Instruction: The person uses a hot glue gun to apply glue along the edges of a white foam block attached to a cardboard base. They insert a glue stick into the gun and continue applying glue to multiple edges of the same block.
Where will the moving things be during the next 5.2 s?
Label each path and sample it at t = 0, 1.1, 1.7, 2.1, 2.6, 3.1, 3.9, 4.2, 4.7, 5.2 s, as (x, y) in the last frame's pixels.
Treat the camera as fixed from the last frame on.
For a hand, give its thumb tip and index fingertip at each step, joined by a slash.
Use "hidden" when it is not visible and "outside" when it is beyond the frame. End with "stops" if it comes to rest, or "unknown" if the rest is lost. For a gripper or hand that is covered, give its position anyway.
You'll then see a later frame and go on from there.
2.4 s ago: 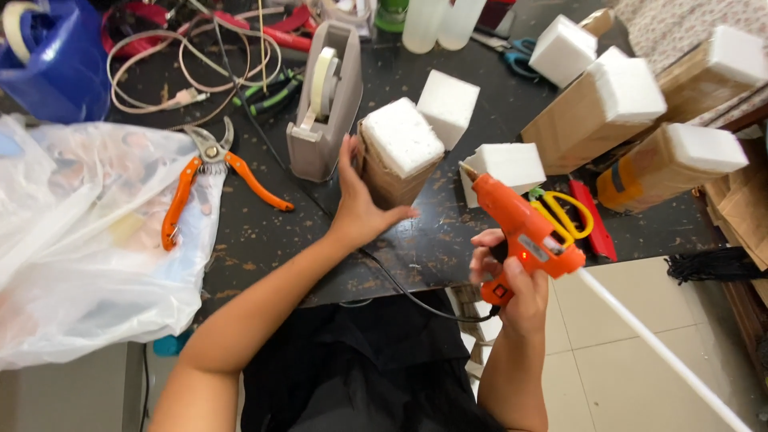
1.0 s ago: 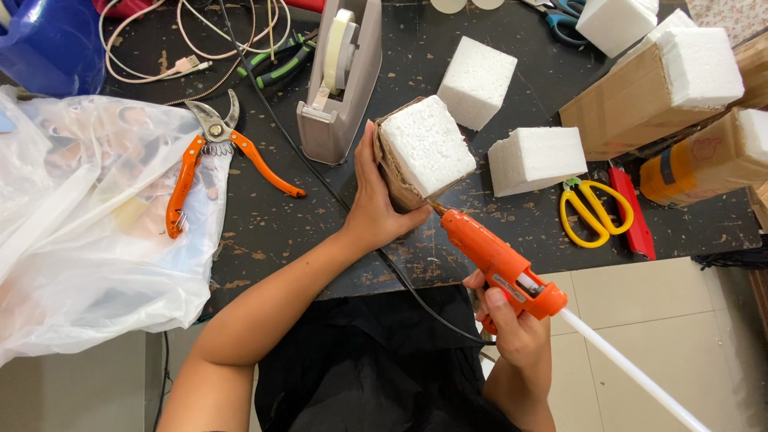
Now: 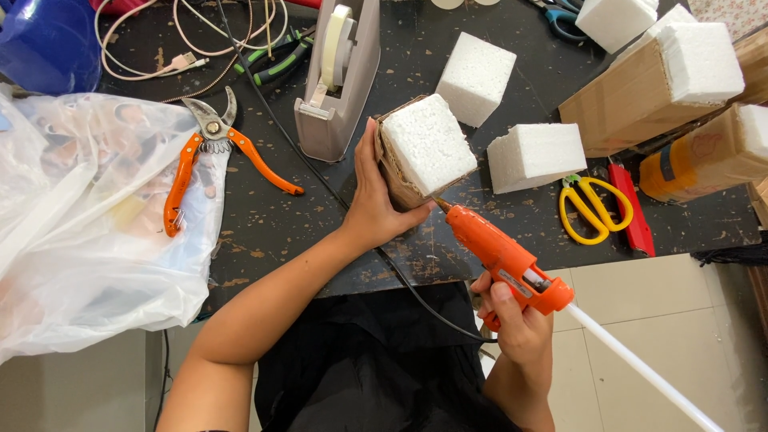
orange hot glue gun: (504, 258) (514, 261) (518, 267) (521, 264) (528, 262) (520, 264) (535, 249) (544, 249) (557, 246) (547, 256)
white foam block in cardboard base: (421, 151) (421, 153) (422, 155) (422, 155) (422, 156) (422, 157) (431, 167) (448, 168) (441, 167) (441, 167)
long white glue stick: (646, 370) (649, 374) (650, 379) (652, 378) (659, 380) (642, 378) (661, 378) (656, 394) (583, 402) (548, 423)
left hand: (434, 205)/(371, 124) (434, 208)/(362, 129) (434, 209)/(363, 131) (434, 210)/(365, 131) (434, 210)/(365, 130) (434, 209)/(365, 130) (434, 214)/(380, 121) (415, 208)/(382, 107) (389, 289)/(376, 240) outside
right hand: (498, 283)/(477, 286) (509, 285)/(488, 289) (511, 291)/(493, 295) (514, 289)/(498, 292) (519, 287)/(498, 282) (511, 288)/(495, 305) (526, 273)/(500, 266) (534, 273)/(509, 259) (534, 264)/(532, 244) (522, 285)/(524, 262)

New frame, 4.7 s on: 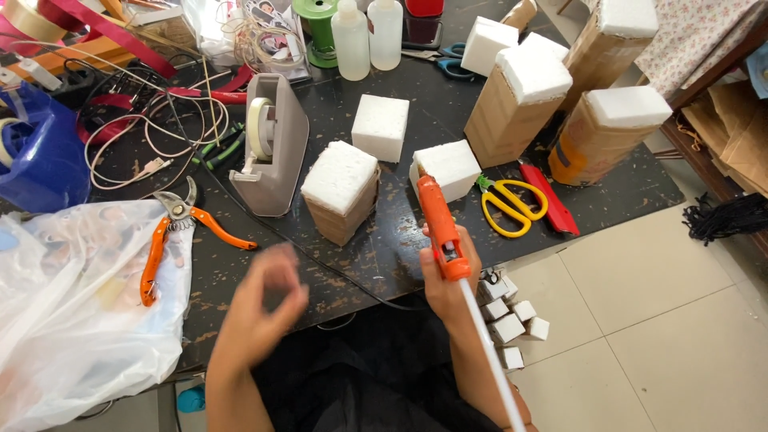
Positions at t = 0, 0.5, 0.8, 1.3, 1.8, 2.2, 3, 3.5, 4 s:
orange hot glue gun: (442, 228) (426, 235) (420, 240) (428, 242) (402, 262) (407, 262) (415, 262) (420, 255) (419, 250)
white foam block in cardboard base: (341, 191) (341, 191) (341, 191) (341, 191) (316, 195) stops
long white glue stick: (493, 358) (461, 382) (454, 385) (587, 329) (535, 327) (540, 326) (553, 323) (559, 318) (558, 317)
left hand: (313, 295)/(298, 257) (469, 413)/(476, 408) (459, 403)/(472, 402) (348, 244)/(275, 207) (336, 235)/(284, 200) stops
right hand: (423, 245)/(427, 232) (407, 262)/(418, 247) (403, 265)/(412, 252) (421, 253)/(404, 251) (399, 284)/(389, 280) (405, 287)/(395, 285) (414, 285)/(405, 280) (419, 278)/(411, 275) (418, 271)/(411, 278)

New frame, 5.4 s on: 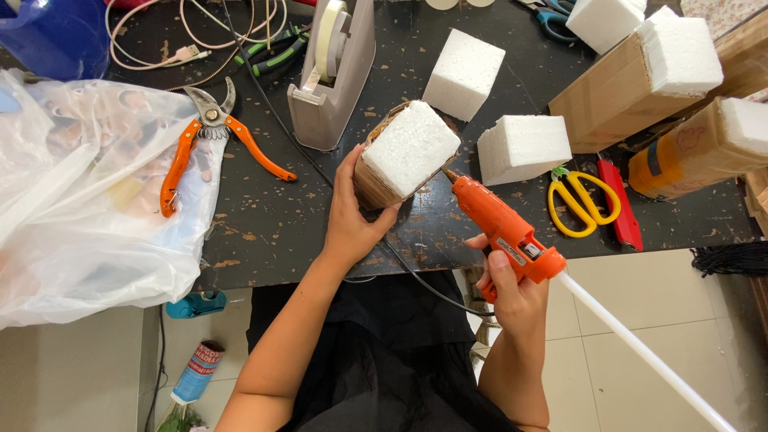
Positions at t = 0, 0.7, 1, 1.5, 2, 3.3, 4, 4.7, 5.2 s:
orange hot glue gun: (502, 226) (506, 227) (512, 224) (530, 220) (509, 212) (508, 237) (499, 236) stops
white foam block in cardboard base: (404, 155) (405, 155) (406, 157) (404, 156) (407, 154) (394, 149) (394, 151) (392, 152) (386, 153)
long white glue stick: (649, 354) (652, 354) (657, 354) (647, 359) (498, 368) (644, 362) (638, 357) (644, 358) (654, 355)
left hand: (397, 203)/(358, 146) (397, 205)/(359, 146) (396, 205)/(361, 147) (392, 206)/(352, 143) (445, 348)/(461, 329) (387, 190)/(345, 135) (387, 191)/(346, 135) (385, 192)/(343, 135) (382, 195)/(338, 137)
right hand: (495, 249)/(481, 244) (499, 250)/(484, 258) (505, 247)/(489, 255) (521, 239)/(499, 231) (480, 232)/(495, 214) (504, 259)/(476, 250) (494, 261)/(480, 251) (497, 260)/(480, 252) (497, 263)/(482, 244)

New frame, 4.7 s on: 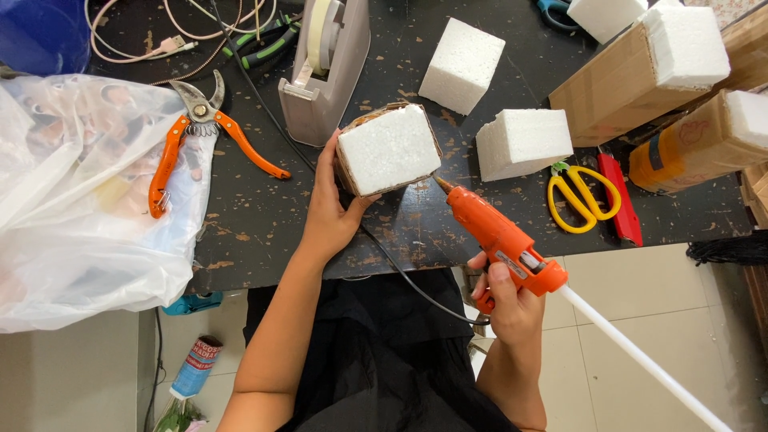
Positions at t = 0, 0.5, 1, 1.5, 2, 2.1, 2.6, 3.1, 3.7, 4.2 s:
orange hot glue gun: (500, 238) (499, 236) (500, 240) (485, 252) (499, 268) (490, 272) (484, 274) (483, 278) (490, 278) (494, 268)
white foam block in cardboard base: (388, 150) (382, 152) (381, 157) (390, 159) (383, 170) (381, 175) (376, 177) stops
long white glue stick: (646, 360) (655, 357) (660, 359) (645, 369) (655, 376) (646, 376) (643, 374) (643, 373) (649, 372) (653, 370)
left hand: (380, 191)/(336, 132) (377, 193)/(331, 133) (374, 195)/(333, 132) (385, 215)/(337, 138) (403, 220)/(336, 153) (401, 221)/(331, 155) stops
right hand: (496, 260)/(479, 252) (496, 263)/(481, 243) (498, 269)/(482, 248) (482, 277)/(465, 274) (498, 295)/(483, 294) (491, 299)/(477, 285) (485, 301)/(472, 298) (482, 305)/(470, 313) (488, 303)/(480, 315) (493, 293)/(482, 308)

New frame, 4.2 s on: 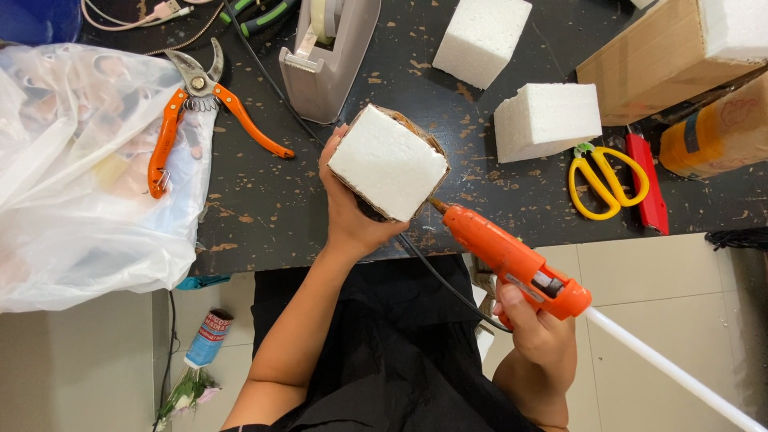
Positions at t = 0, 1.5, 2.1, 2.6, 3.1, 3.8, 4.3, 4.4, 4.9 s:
orange hot glue gun: (509, 258) (519, 251) (520, 251) (529, 237) (515, 227) (492, 217) (488, 212) (487, 209) (494, 206)
white foam block in cardboard base: (388, 164) (389, 167) (390, 170) (380, 138) stops
long white glue stick: (678, 374) (680, 372) (680, 371) (670, 367) (570, 385) (528, 377) (510, 375) (508, 373) (490, 369)
left hand: (411, 212)/(338, 138) (410, 218)/(335, 138) (410, 220)/(335, 141) (398, 196)/(327, 129) (511, 415)/(535, 373) (526, 383)/(538, 382) (511, 377)/(527, 379) (505, 371)/(520, 375) (488, 351)/(503, 354)
right hand: (507, 285)/(495, 299) (515, 280)/(508, 292) (517, 279)/(509, 295) (526, 259)/(493, 245) (492, 256)/(487, 221) (472, 247)/(479, 234) (468, 238)/(480, 222) (467, 238)/(480, 219) (470, 232)/(486, 214)

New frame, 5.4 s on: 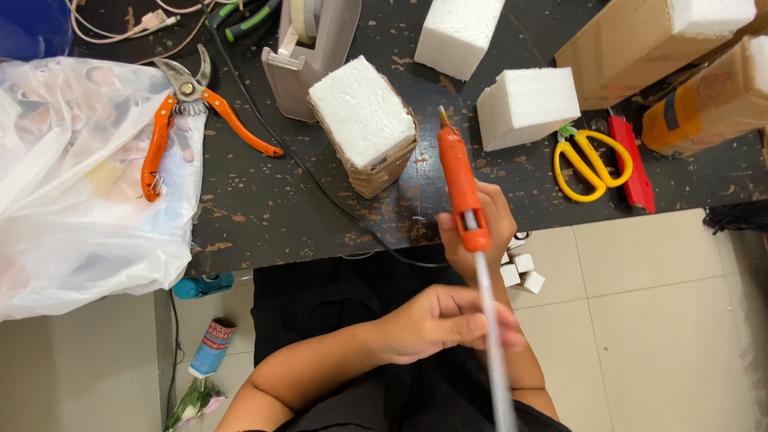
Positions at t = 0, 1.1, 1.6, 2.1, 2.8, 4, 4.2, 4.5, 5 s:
orange hot glue gun: (461, 186) (492, 217) (482, 222) (494, 221) (500, 214) (490, 185) stops
white foam block in cardboard base: (365, 125) (353, 136) (354, 142) (356, 143) (355, 142) (368, 161) stops
long white glue stick: (494, 344) (652, 298) (641, 297) (651, 294) (655, 288) (644, 250) (644, 269) (645, 276) (645, 284)
left hand: (481, 335)/(508, 321) (376, 179)/(286, 126) (378, 182)/(291, 128) (379, 186)/(289, 125) (372, 188)/(299, 115) (377, 219)/(309, 116) (378, 218)/(308, 116) stops
right hand: (446, 213)/(460, 193) (495, 243)/(476, 236) (484, 248)/(469, 232) (495, 246)/(483, 239) (503, 240)/(489, 234) (487, 211)/(478, 214) (483, 214)/(479, 218) (480, 210)/(477, 212) (476, 205)/(479, 214)

